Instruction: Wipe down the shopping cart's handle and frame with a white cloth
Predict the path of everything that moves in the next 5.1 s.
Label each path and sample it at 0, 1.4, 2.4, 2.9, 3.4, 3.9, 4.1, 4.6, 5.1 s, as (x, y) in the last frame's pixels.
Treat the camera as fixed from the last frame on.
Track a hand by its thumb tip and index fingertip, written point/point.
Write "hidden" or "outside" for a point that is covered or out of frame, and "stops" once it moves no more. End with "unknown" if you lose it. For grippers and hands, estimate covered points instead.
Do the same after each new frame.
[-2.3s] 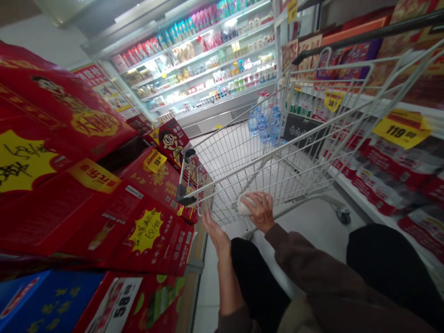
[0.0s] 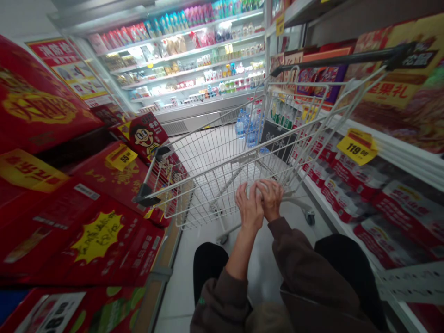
rolled white cloth: (259, 191) (287, 188) (286, 195) (292, 196) (290, 202) (301, 195) (299, 177) (280, 184) (267, 194)
left hand: (255, 195)/(253, 185) (258, 194)/(261, 188) (259, 200)/(261, 192) (261, 202)/(262, 194) (286, 198)/(284, 185) (282, 196)/(283, 182) (281, 198)/(281, 184) (258, 207)/(266, 195) (247, 208)/(252, 195)
right hand: (264, 190)/(258, 184) (288, 189)/(286, 182) (288, 199)/(284, 191) (292, 199)/(288, 191) (295, 201)/(290, 195) (307, 199)/(301, 186) (303, 191)/(301, 176) (283, 193)/(275, 184) (273, 198)/(264, 189)

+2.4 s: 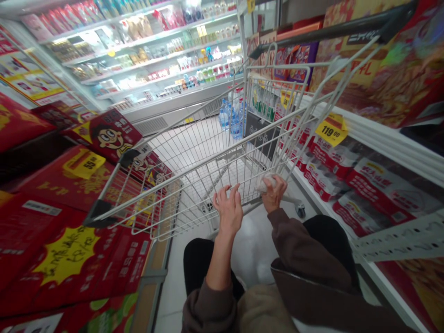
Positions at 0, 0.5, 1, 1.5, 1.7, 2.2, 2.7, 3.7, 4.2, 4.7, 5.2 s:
rolled white cloth: (266, 184) (271, 184) (270, 190) (281, 181) (278, 164) (260, 174) (248, 185) (228, 197) (212, 200) (193, 207) (176, 214)
metal wire shopping cart: (223, 157) (224, 156) (224, 155) (224, 153) (223, 148) (223, 148) (220, 148) (214, 154) (209, 154) (206, 158) (202, 160)
left hand: (236, 193)/(239, 184) (238, 195)/(240, 186) (264, 188)/(261, 174) (261, 186)/(260, 172) (260, 188)/(259, 173) (240, 199)/(246, 186) (229, 201)/(233, 188) (210, 209)/(211, 196) (199, 217)/(198, 204) (184, 222)/(182, 210) (162, 227)/(159, 216)
right hand: (268, 187)/(263, 180) (272, 187)/(267, 180) (274, 189)/(269, 183) (286, 184)/(280, 173) (283, 177)/(279, 163) (264, 181)/(255, 174) (254, 188)/(244, 180) (232, 196)/(223, 190) (217, 201)/(206, 195) (203, 208)/(191, 206) (183, 216)/(171, 216)

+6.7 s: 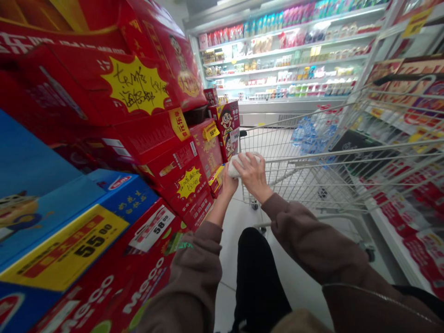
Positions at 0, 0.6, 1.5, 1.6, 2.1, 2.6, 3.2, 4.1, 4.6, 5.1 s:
rolled white cloth: (237, 167) (263, 164) (349, 160) (357, 161) (417, 162) (438, 197) (428, 203) (410, 200) (358, 186) (408, 199)
metal wire shopping cart: (312, 162) (328, 164) (336, 152) (338, 151) (353, 157) (376, 158) (382, 160) (379, 158) (388, 155) (386, 154)
left hand: (237, 171)/(236, 162) (245, 165)/(248, 164) (320, 189)/(324, 182) (336, 195)/(340, 183) (327, 176)/(323, 175) (362, 184)/(354, 183) (385, 192)/(373, 192) (381, 194)/(376, 193) (323, 170)/(326, 175) (321, 173)/(324, 166)
right hand: (241, 172)/(234, 167) (269, 167)/(263, 160) (354, 165)/(349, 156) (364, 165)/(358, 156) (428, 171)/(409, 164) outside/(429, 195) outside/(424, 194) (424, 211)/(409, 191) (371, 195)/(362, 181) (421, 208)/(411, 193)

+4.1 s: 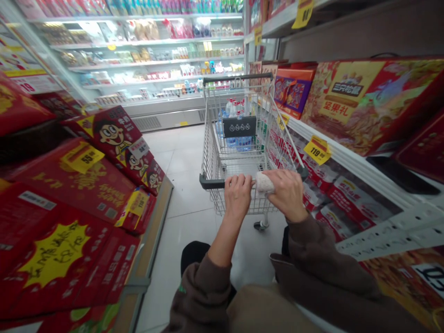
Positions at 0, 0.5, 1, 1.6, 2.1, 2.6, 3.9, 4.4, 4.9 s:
rolled white cloth: (264, 182) (236, 184) (264, 181) (278, 180) (275, 183) (211, 191) (267, 197) (282, 191) (298, 190)
metal wire shopping cart: (244, 155) (245, 154) (240, 156) (246, 155) (245, 156) (250, 154) (259, 152) (265, 147) (272, 148)
left hand: (252, 184)/(251, 182) (205, 183)/(217, 181) (200, 189)/(209, 175) (208, 190)/(215, 176) (205, 190)/(212, 177) (194, 194)/(212, 180) (258, 190)/(261, 178) (256, 187)/(260, 177) (274, 185)/(276, 173)
right hand: (271, 187)/(263, 176) (245, 188)/(237, 179) (270, 185)/(265, 176) (283, 186)/(279, 174) (279, 188)/(276, 175) (221, 194)/(213, 183) (270, 195)/(266, 190) (285, 190)/(281, 185) (301, 188)/(298, 183)

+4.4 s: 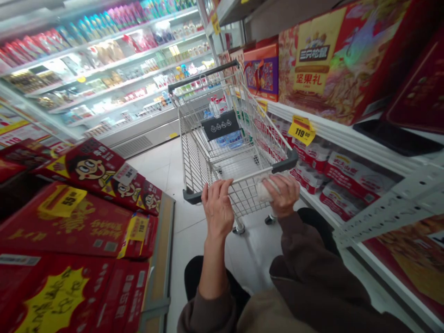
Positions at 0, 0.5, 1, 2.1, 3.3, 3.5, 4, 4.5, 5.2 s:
rolled white cloth: (264, 190) (282, 184) (292, 179) (263, 188) (219, 205) (230, 199) (222, 216) (226, 214) (248, 208)
metal wire shopping cart: (229, 148) (236, 147) (241, 146) (230, 153) (224, 155) (222, 157) (224, 161) (230, 158) (229, 161)
left hand: (226, 196)/(233, 181) (245, 189)/(250, 173) (233, 193)/(233, 174) (199, 201)/(206, 183) (203, 197)/(212, 183) (198, 198)/(211, 184) (185, 212)/(206, 191) (193, 220)/(205, 198) (196, 219)/(213, 199)
right hand: (267, 187)/(261, 183) (284, 181)/(280, 176) (292, 176)/(289, 173) (264, 187)/(263, 180) (215, 203)/(210, 200) (233, 195)/(231, 191) (227, 211)/(221, 210) (231, 211)/(224, 207) (249, 207)/(246, 201)

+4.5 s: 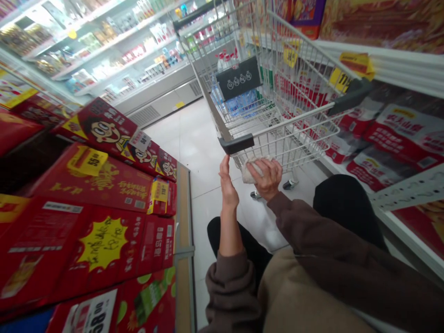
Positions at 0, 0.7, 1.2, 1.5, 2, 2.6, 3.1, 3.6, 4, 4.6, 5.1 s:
rolled white cloth: (250, 173) (275, 167) (285, 160) (262, 169) (265, 166) (288, 155) (291, 153) (309, 149) (300, 149) (297, 149) (280, 148)
metal wire shopping cart: (262, 102) (264, 102) (268, 98) (267, 96) (255, 104) (254, 101) (253, 100) (249, 102) stops
left hand: (219, 175)/(229, 155) (224, 172)/(239, 155) (239, 170)/(248, 158) (245, 165)/(253, 161) (248, 169)/(242, 157) (243, 168)/(245, 158) (239, 166)/(241, 159) (236, 166)/(237, 159) (237, 166)/(238, 159) (240, 166)/(240, 158) (243, 170)/(240, 159)
right hand: (255, 171)/(248, 166) (276, 166)/(274, 160) (284, 158)/(282, 154) (268, 165)/(261, 161) (270, 164)/(265, 161) (289, 153)/(287, 147) (291, 152)/(289, 146) (309, 148)/(308, 142) (300, 146)/(296, 142) (296, 149)/(293, 142) (282, 148)/(278, 142)

